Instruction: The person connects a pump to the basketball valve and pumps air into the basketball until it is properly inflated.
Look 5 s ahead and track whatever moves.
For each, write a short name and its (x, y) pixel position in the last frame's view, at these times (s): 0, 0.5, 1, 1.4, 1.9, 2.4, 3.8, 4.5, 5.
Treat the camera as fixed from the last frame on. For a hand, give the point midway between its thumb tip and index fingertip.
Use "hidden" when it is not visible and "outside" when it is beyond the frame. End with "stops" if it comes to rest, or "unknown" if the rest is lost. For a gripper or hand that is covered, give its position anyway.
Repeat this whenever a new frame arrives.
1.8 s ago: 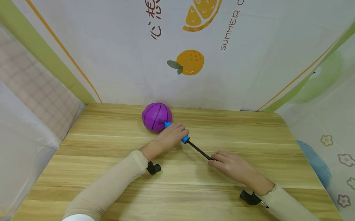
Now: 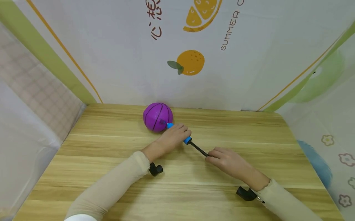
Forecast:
right hand: (206, 161) (210, 161) (196, 151) (194, 149) (204, 159) (209, 160) (206, 159) (202, 156) (194, 149)

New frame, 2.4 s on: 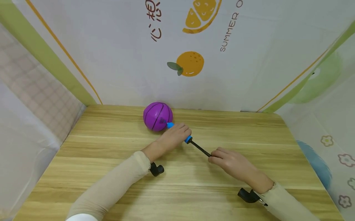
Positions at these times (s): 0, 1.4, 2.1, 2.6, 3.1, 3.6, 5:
right hand: (209, 161) (205, 159) (202, 156) (193, 150) (195, 154) (208, 163) (193, 153)

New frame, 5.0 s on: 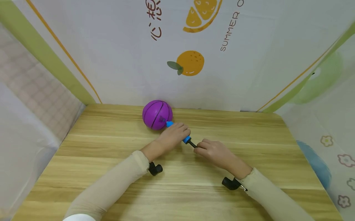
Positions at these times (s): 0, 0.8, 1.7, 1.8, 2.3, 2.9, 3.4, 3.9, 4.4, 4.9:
right hand: (193, 153) (208, 160) (190, 149) (190, 150) (205, 161) (206, 161) (195, 151) (191, 151) (205, 161) (200, 154)

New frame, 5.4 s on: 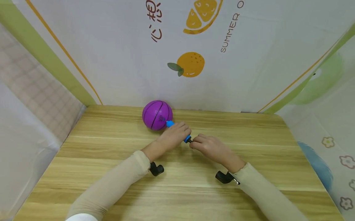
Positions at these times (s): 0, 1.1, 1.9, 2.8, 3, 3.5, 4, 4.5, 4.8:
right hand: (190, 147) (207, 158) (191, 147) (207, 160) (202, 156) (190, 146) (193, 151) (206, 159) (200, 154)

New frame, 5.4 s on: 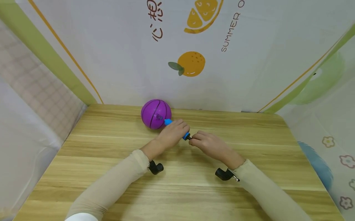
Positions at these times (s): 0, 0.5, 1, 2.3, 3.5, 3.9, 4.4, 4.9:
right hand: (190, 145) (200, 154) (206, 156) (204, 158) (192, 148) (203, 157) (199, 152) (189, 143)

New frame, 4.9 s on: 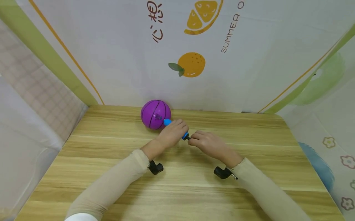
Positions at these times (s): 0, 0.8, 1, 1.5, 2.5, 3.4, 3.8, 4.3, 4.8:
small purple basketball: (156, 115) (156, 115) (156, 115) (156, 115) (156, 115) (156, 115) (156, 115) (160, 119) (161, 121)
blue hand pump with black plunger: (182, 133) (180, 132) (181, 133) (182, 133) (182, 133) (182, 133) (183, 134) (190, 135) (191, 131)
left hand: (179, 133) (178, 132) (178, 132) (180, 133) (179, 132) (180, 133) (182, 133) (177, 121) (166, 120)
right hand: (189, 144) (205, 157) (205, 157) (194, 147) (202, 156) (194, 146) (191, 144) (203, 143) (206, 138)

